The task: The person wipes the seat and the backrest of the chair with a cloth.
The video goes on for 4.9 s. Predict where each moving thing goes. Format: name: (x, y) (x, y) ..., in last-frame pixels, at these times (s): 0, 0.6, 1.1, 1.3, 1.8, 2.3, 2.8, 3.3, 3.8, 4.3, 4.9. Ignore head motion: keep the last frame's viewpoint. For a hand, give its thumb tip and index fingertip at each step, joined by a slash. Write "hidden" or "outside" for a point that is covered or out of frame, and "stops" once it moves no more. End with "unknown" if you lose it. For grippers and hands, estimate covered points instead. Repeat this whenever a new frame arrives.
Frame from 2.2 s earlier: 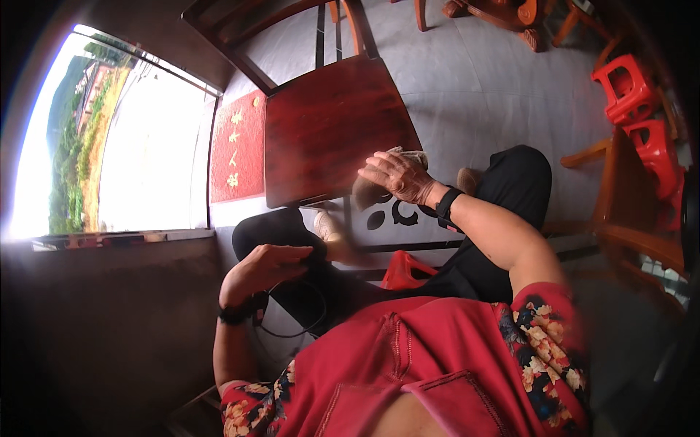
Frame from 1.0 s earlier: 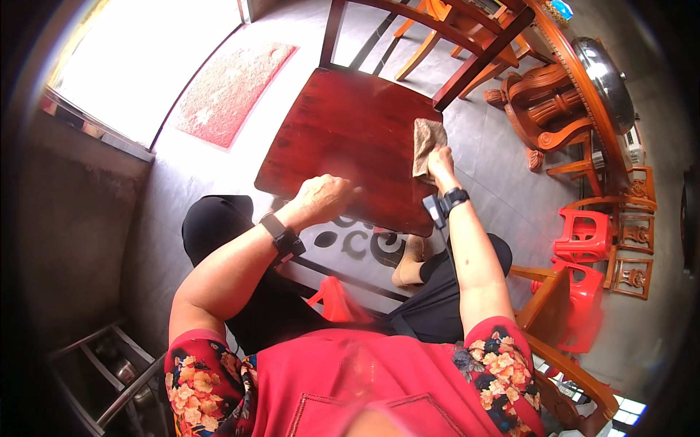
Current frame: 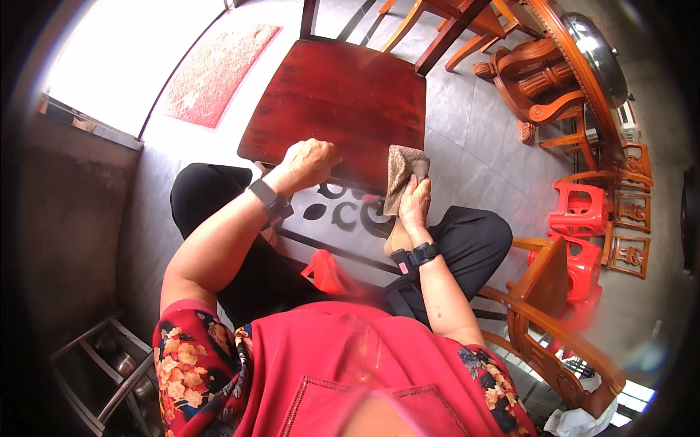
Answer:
beige-brown cloth: (406, 173) (416, 92) (418, 115) (412, 152) (369, 137) (366, 80) (353, 160) (327, 94) (332, 110) (377, 112) (371, 72)
left hand: (337, 159)/(326, 161) (348, 177)/(333, 176) (341, 170)/(335, 171) (344, 167)/(334, 166) (343, 205)/(331, 198) (337, 205)/(331, 199) (336, 209)/(332, 203) (337, 220)/(332, 219) (345, 212)/(340, 207) stops
right hand: (412, 173)/(416, 179) (422, 94)/(429, 102) (417, 113)/(422, 121) (415, 150)/(425, 156) (359, 141)/(382, 113) (357, 80)/(378, 60) (340, 175)/(351, 136) (312, 100)/(329, 68) (321, 121)/(332, 87) (366, 116)/(384, 90) (358, 72)/(378, 53)

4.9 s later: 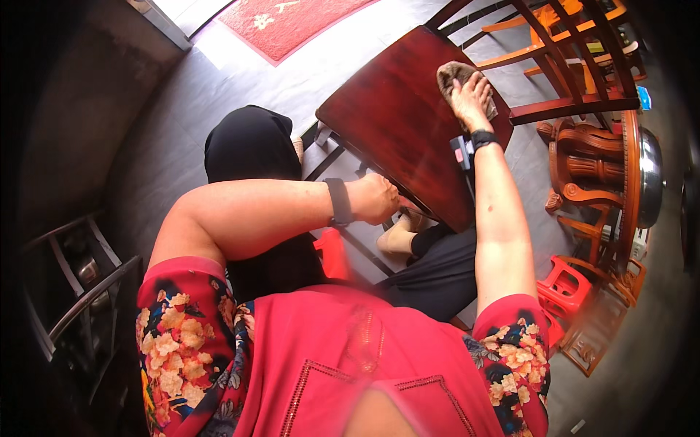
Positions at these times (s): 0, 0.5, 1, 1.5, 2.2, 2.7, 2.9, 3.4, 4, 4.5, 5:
beige-brown cloth: (463, 85) (423, 161) (440, 87) (447, 65) (419, 134) (429, 48) (419, 60) (401, 150) (415, 45) (383, 90) (450, 166)
left hand: (380, 212)/(375, 208) (381, 212)/(377, 205) (385, 220)/(379, 218) (383, 217)/(379, 215) (380, 221)/(380, 218) (379, 223)/(375, 223) (380, 216)/(378, 214) (383, 232)/(380, 228) (379, 231)/(373, 227) (380, 226)/(380, 220) (366, 219)/(364, 210)
right hand: (451, 79)/(477, 71) (407, 173)/(438, 143) (419, 86)/(448, 68) (426, 61)/(450, 47) (396, 150)/(419, 113) (405, 43)/(431, 29) (397, 61)/(417, 39) (382, 170)/(396, 130) (387, 42)/(411, 24) (356, 101)/(376, 68) (429, 177)/(450, 150)

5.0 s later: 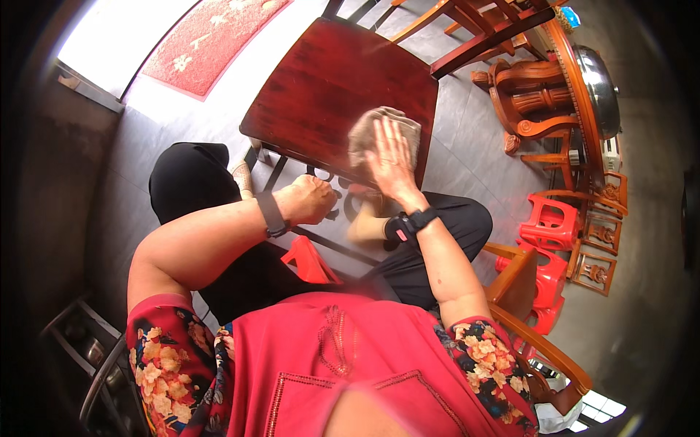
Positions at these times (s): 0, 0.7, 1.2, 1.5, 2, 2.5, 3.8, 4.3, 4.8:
beige-brown cloth: (383, 138) (414, 88) (397, 138) (388, 168) (387, 74) (378, 162) (389, 161) (395, 79) (393, 70)
left hand: (319, 215)/(315, 207) (323, 221)/(317, 212) (321, 211)/(316, 202) (321, 216)/(316, 208) (354, 150)/(368, 132) (343, 136)/(350, 120) (284, 104)/(258, 114) (299, 113)/(260, 110) (299, 115)/(263, 115)
right hand: (366, 155)/(377, 123) (402, 90)/(419, 73) (384, 153)/(395, 124) (374, 180)/(382, 148) (370, 76)/(383, 56) (364, 178)/(374, 143) (373, 177)/(385, 142) (378, 82)/(395, 61) (375, 70)/(396, 53)

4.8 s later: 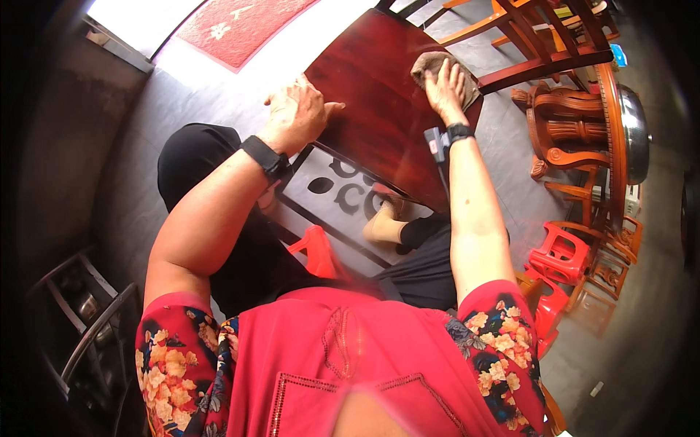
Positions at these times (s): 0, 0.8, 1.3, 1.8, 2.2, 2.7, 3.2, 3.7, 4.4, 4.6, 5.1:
beige-brown cloth: (442, 76) (452, 66) (360, 69) (448, 124) (409, 49) (379, 40) (342, 105) (417, 168) (346, 108) (344, 106) (435, 168)
left hand: (340, 106)/(302, 99) (340, 110)/(299, 82) (310, 102)/(299, 88) (306, 107)/(303, 90) (305, 114)/(302, 87) (309, 111)/(306, 87) (298, 84)/(293, 83) (317, 97)/(302, 100) (326, 92)/(311, 93) (325, 93)/(315, 86) (333, 87)/(299, 101)
right hand: (424, 73)/(447, 60) (431, 57)/(453, 47) (338, 85)/(347, 52) (434, 128)/(453, 105) (389, 51)/(407, 28) (350, 46)/(362, 19) (325, 131)/(315, 98) (403, 190)/(407, 157) (314, 143)/(308, 107) (305, 141)/(307, 106) (418, 177)/(439, 150)

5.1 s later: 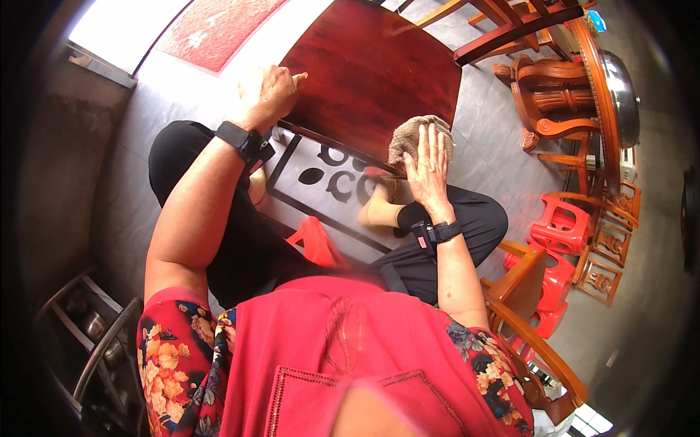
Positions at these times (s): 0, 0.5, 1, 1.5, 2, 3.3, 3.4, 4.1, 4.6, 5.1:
beige-brown cloth: (420, 143) (399, 68) (450, 104) (445, 125) (462, 76) (408, 210) (386, 194) (259, 116) (363, 168) (362, 178)
left hand: (308, 75)/(277, 92) (310, 77)/(278, 96) (316, 78)/(285, 91) (312, 84)/(281, 100) (313, 89)/(281, 103) (387, 186)/(382, 163) (397, 221)/(400, 183) (256, 119)/(256, 115) (360, 156)/(370, 156) (369, 178)/(366, 169)
right hand: (404, 154)/(422, 125) (378, 72)/(394, 48) (447, 108)/(452, 115) (442, 124)/(444, 112) (458, 75)/(451, 78) (418, 194)/(413, 199) (410, 189)/(379, 189) (417, 149)/(422, 162) (414, 156)/(425, 161) (422, 159)/(432, 169)

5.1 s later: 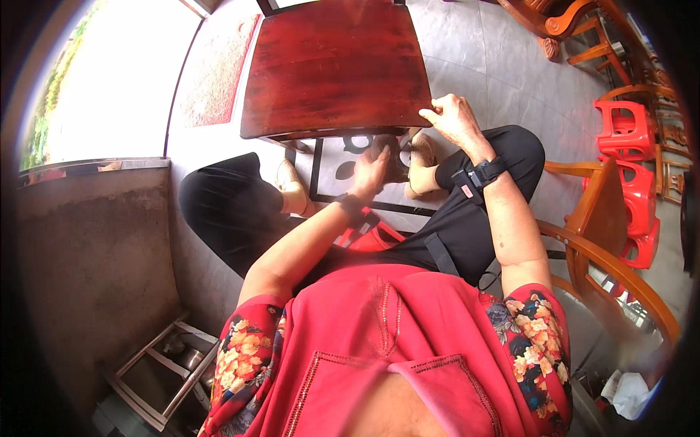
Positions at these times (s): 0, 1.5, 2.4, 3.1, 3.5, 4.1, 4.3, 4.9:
beige-brown cloth: (386, 155) (400, 155) (292, 152) (241, 97) (259, 28) (261, 54) (261, 43) (256, 79)
left hand: (391, 153)/(388, 145) (406, 155)/(405, 150) (283, 145)/(293, 140) (232, 114)/(236, 111) (250, 47)/(252, 34) (254, 70)/(270, 46) (254, 60)/(269, 38) (260, 92)/(256, 68)
right hand: (422, 111)/(439, 116) (420, 114)/(433, 114) (426, 113)/(445, 118) (425, 113)/(441, 115) (423, 119)/(439, 119) (416, 119)/(434, 120) (414, 120)/(431, 118) (411, 124)/(422, 124)

